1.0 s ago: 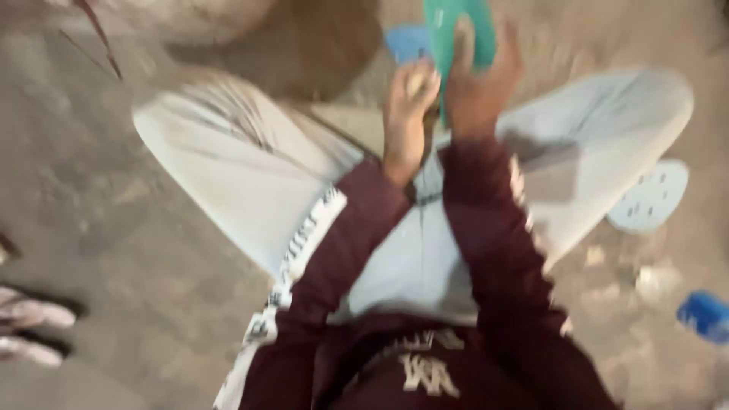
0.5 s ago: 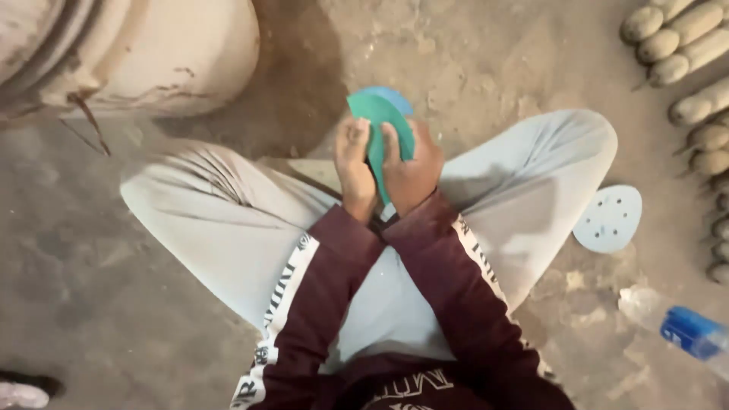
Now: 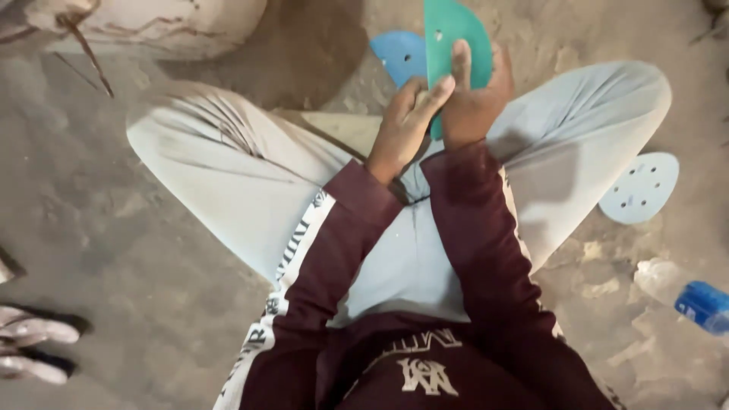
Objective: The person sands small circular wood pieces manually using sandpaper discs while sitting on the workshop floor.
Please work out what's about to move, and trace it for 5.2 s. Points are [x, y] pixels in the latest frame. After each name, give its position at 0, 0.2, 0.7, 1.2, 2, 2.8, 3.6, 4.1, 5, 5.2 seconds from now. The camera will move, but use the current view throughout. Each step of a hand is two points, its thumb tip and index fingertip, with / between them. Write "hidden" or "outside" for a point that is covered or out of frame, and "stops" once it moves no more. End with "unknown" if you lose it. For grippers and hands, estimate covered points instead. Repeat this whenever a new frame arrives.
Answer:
folded green sandpaper disc: [454, 55] [471, 53] [445, 70] [445, 64] [430, 75] [465, 52] [477, 60] [471, 82] [470, 73] [469, 71]
small round wood piece: hidden hidden [410, 91] [412, 95] [398, 85] [421, 90] [437, 107] [406, 70] [381, 73] [389, 76]
left hand: [447, 85]/[446, 97] [453, 100]/[441, 113] [437, 88]/[424, 72] [445, 103]/[426, 73] [443, 103]/[417, 62] [430, 125]/[424, 66] [434, 138]/[436, 73] [422, 109]/[409, 44] [420, 73]/[395, 63] [427, 81]/[400, 65]
right hand: [461, 45]/[467, 55] [482, 44]/[478, 61] [450, 60]/[457, 62] [453, 50]/[461, 52] [445, 56]/[455, 58] [463, 49]/[471, 61] [471, 52]/[475, 53] [484, 62]/[496, 64] [478, 56]/[480, 65] [477, 55]/[478, 63]

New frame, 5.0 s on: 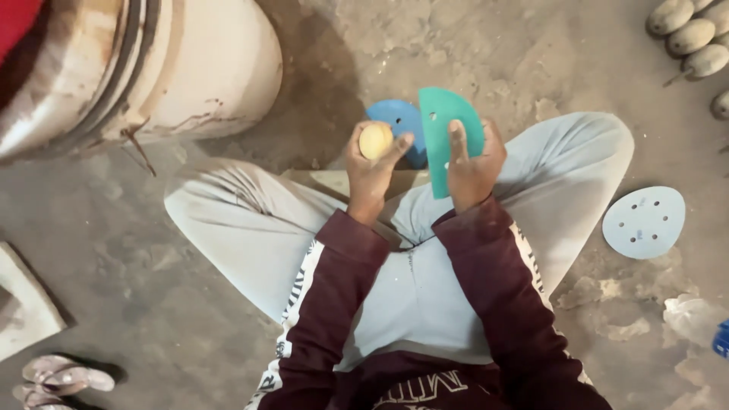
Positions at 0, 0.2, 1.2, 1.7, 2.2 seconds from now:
folded green sandpaper disc: [449, 136] [447, 135] [431, 72] stops
small round wood piece: [375, 140] [383, 142] [342, 66] outside outside
left hand: [409, 137]/[388, 131] [417, 143]/[392, 132] [360, 73]/[365, 80] outside [341, 19]/[335, 7]
right hand: [456, 121]/[461, 127] [454, 120]/[458, 126] [458, 63]/[506, 15] [452, 68]/[468, 38] [442, 68]/[456, 36]

